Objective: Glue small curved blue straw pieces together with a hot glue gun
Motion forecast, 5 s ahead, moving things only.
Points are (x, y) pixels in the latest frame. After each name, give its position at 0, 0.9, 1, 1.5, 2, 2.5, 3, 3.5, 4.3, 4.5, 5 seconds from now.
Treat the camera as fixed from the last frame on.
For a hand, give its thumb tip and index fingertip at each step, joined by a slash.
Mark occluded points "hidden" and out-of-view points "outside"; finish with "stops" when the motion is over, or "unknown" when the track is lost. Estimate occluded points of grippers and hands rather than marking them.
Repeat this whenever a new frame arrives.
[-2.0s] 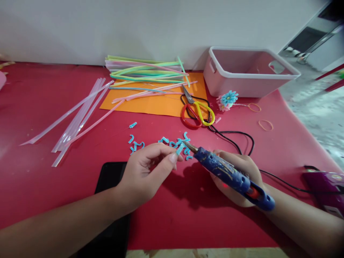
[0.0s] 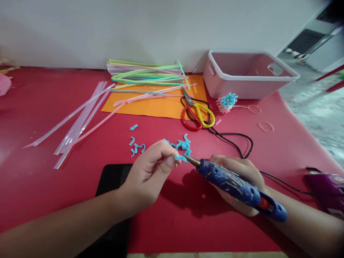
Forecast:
blue hot glue gun: (238, 188) (238, 188) (237, 188) (234, 182) (230, 177) (232, 184) (231, 187) (238, 185) (244, 171) (246, 165) (244, 162)
small curved blue straw piece: (181, 158) (182, 160) (182, 160) (182, 159) (181, 154) (181, 153) (182, 152) (179, 148) hidden hidden hidden
right hand: (214, 192)/(218, 186) (214, 188)/(217, 184) (214, 187)/(217, 185) (211, 183)/(216, 180) (212, 180)/(217, 178) (213, 184)/(214, 179) (213, 187)/(216, 184) (214, 183)/(219, 182) (214, 171)/(219, 174) (214, 165)/(216, 167) (215, 165)/(215, 165)

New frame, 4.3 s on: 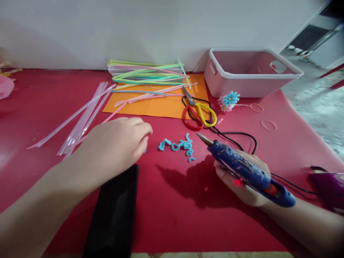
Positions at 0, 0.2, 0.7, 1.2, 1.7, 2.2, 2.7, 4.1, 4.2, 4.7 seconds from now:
blue hot glue gun: (247, 171) (249, 164) (248, 161) (250, 156) (237, 161) (243, 149) (255, 150) (233, 177) stops
small curved blue straw piece: (167, 142) (167, 142) (167, 143) (202, 170) (203, 176) (206, 176) (209, 179) (186, 147) stops
right hand: (217, 170)/(222, 173) (216, 165)/(218, 166) (218, 164)/(218, 165) (217, 159)/(219, 164) (205, 167)/(206, 167) (205, 169)/(207, 172) (212, 171)/(213, 167) (214, 176)/(217, 172) stops

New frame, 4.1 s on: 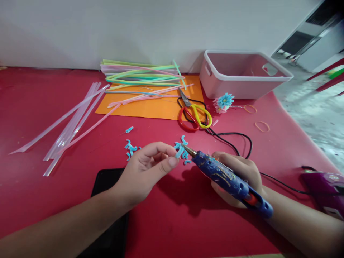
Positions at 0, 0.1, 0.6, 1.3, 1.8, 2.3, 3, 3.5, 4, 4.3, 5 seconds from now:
blue hot glue gun: (228, 181) (228, 181) (226, 181) (226, 183) (224, 187) (223, 177) (225, 180) (225, 181) (224, 181) (224, 181) (223, 185)

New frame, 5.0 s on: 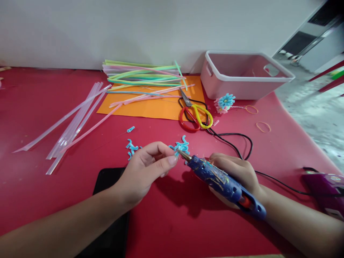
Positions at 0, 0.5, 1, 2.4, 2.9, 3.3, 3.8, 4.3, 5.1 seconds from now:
blue hot glue gun: (223, 185) (223, 186) (230, 191) (231, 187) (234, 196) (246, 166) (248, 169) (246, 161) (239, 169)
small curved blue straw piece: (177, 153) (177, 153) (178, 151) (179, 154) (181, 157) (188, 164) (194, 172) (191, 173) (180, 149)
left hand: (178, 157)/(172, 161) (177, 157)/(171, 161) (179, 157)/(172, 159) (175, 155)/(172, 156) (180, 158)/(173, 161) (188, 161)/(180, 168) (192, 168)/(186, 173) (191, 177)/(187, 177) (182, 153)/(177, 160)
right hand: (209, 182)/(210, 179) (208, 183)/(208, 179) (210, 184)/(211, 183) (210, 183)/(214, 183) (214, 190)/(215, 186) (197, 181)/(207, 167) (197, 177)/(207, 167) (197, 172)/(208, 167) (207, 167)/(212, 170)

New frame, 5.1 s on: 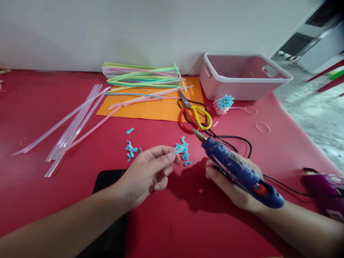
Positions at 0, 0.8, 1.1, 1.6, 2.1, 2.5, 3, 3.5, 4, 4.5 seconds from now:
blue hot glue gun: (238, 170) (222, 178) (220, 180) (217, 180) (216, 181) (215, 182) (213, 184) (210, 186) (214, 189) (219, 179)
small curved blue straw piece: (179, 150) (175, 147) (174, 147) (175, 147) (175, 150) (173, 150) (172, 151) (171, 153) (173, 153) (176, 149)
left hand: (181, 155)/(176, 162) (176, 151)/(171, 156) (176, 150)/(171, 155) (176, 151)/(171, 157) (178, 154)/(169, 159) (175, 155)/(165, 160) (174, 156)/(164, 162) (171, 157)/(163, 163) (174, 156)/(167, 162) (179, 154)/(173, 156)
right hand: (206, 168)/(212, 172) (205, 181)/(209, 176) (205, 179)/(213, 181) (204, 180)/(209, 181) (204, 181)/(213, 184) (204, 182)/(210, 183) (206, 182)/(205, 182) (210, 183)/(202, 176) (209, 187)/(204, 180) (206, 178)/(212, 180)

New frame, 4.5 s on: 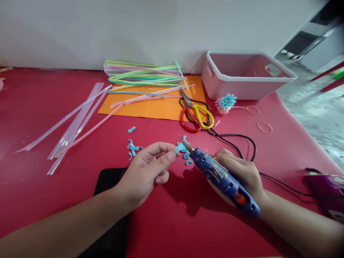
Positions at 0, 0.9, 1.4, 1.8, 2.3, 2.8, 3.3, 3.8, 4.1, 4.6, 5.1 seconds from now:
blue hot glue gun: (221, 178) (216, 187) (240, 165) (240, 174) (250, 178) (255, 184) (238, 175) (215, 178) stops
small curved blue straw piece: (178, 148) (176, 150) (197, 176) (195, 181) (195, 180) (197, 178) (179, 156) (174, 151) stops
left hand: (182, 153)/(175, 155) (180, 153)/(173, 157) (188, 179)/(189, 185) (187, 184)/(191, 190) (192, 174)/(188, 190) (197, 182)/(189, 195) (176, 161)/(171, 170) (170, 154)/(167, 163) (174, 157)/(166, 167) stops
right hand: (208, 177)/(214, 179) (211, 181)/(203, 176) (205, 170)/(211, 171) (201, 183)/(205, 174) (202, 180)/(208, 173) (203, 180)/(205, 177) (208, 168)/(210, 167) (206, 182)/(200, 171) (206, 179)/(201, 171) stops

